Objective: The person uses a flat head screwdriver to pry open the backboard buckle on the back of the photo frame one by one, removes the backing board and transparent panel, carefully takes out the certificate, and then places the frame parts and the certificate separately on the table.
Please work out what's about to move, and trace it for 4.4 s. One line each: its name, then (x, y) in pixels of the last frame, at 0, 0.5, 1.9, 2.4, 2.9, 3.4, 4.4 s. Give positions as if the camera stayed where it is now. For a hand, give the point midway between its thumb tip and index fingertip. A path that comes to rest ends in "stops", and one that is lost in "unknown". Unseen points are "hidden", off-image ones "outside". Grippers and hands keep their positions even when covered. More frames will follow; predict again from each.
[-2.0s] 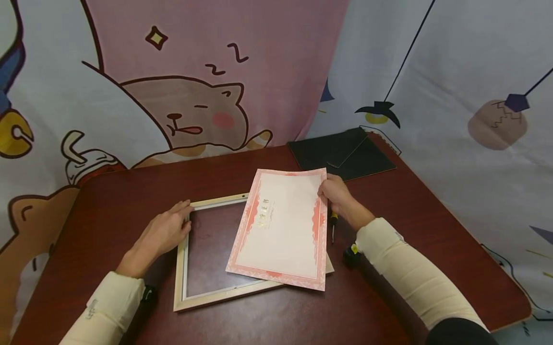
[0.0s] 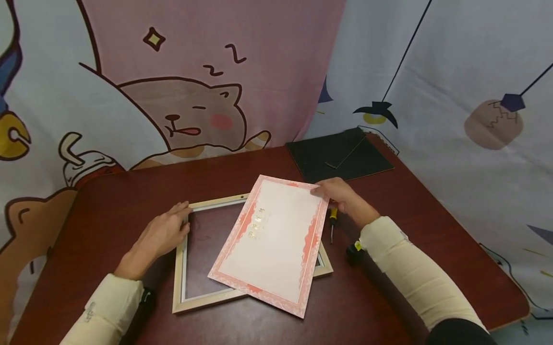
red-bordered certificate: (274, 241) (265, 188) (245, 174) (244, 175) stops
transparent plastic panel: (207, 244) (207, 244) (207, 244) (207, 244) (248, 249) (250, 253) (251, 253)
right hand: (318, 189) (326, 174) (297, 174) (293, 177) (294, 178) (294, 174) (295, 197)

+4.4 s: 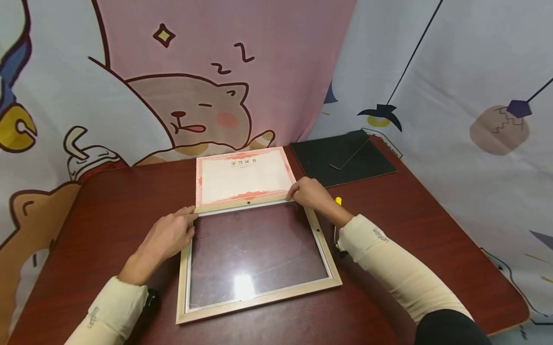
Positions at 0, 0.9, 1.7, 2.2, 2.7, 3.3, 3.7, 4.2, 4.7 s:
left hand: (199, 222) (198, 222) (199, 223) (199, 224) (199, 223) (201, 221) (205, 220) (226, 221) (231, 224)
right hand: (299, 197) (303, 201) (302, 199) (300, 199) (300, 201) (297, 205) (293, 205) (288, 208) (287, 212)

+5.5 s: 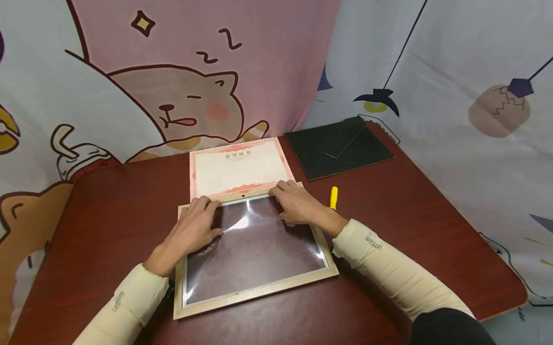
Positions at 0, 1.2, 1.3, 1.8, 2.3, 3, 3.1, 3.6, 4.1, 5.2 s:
transparent plastic panel: (250, 246) (250, 246) (249, 246) (249, 245) (249, 245) (247, 231) (246, 226) (235, 185) (208, 177) (145, 200)
left hand: (226, 218) (226, 217) (225, 216) (224, 211) (220, 208) (211, 188) (207, 182) (183, 158) (192, 166) (155, 211)
right hand: (281, 206) (281, 204) (280, 203) (279, 192) (281, 191) (280, 172) (280, 165) (277, 140) (260, 164) (293, 208)

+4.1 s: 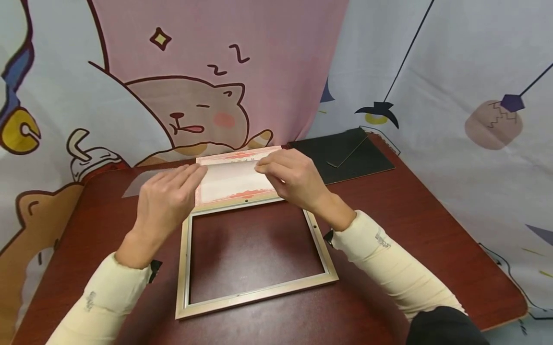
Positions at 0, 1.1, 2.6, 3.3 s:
transparent plastic panel: (216, 179) (153, 201) (144, 193) (144, 192)
left hand: (202, 168) (162, 213) (140, 209) (138, 209)
right hand: (265, 168) (294, 212) unknown

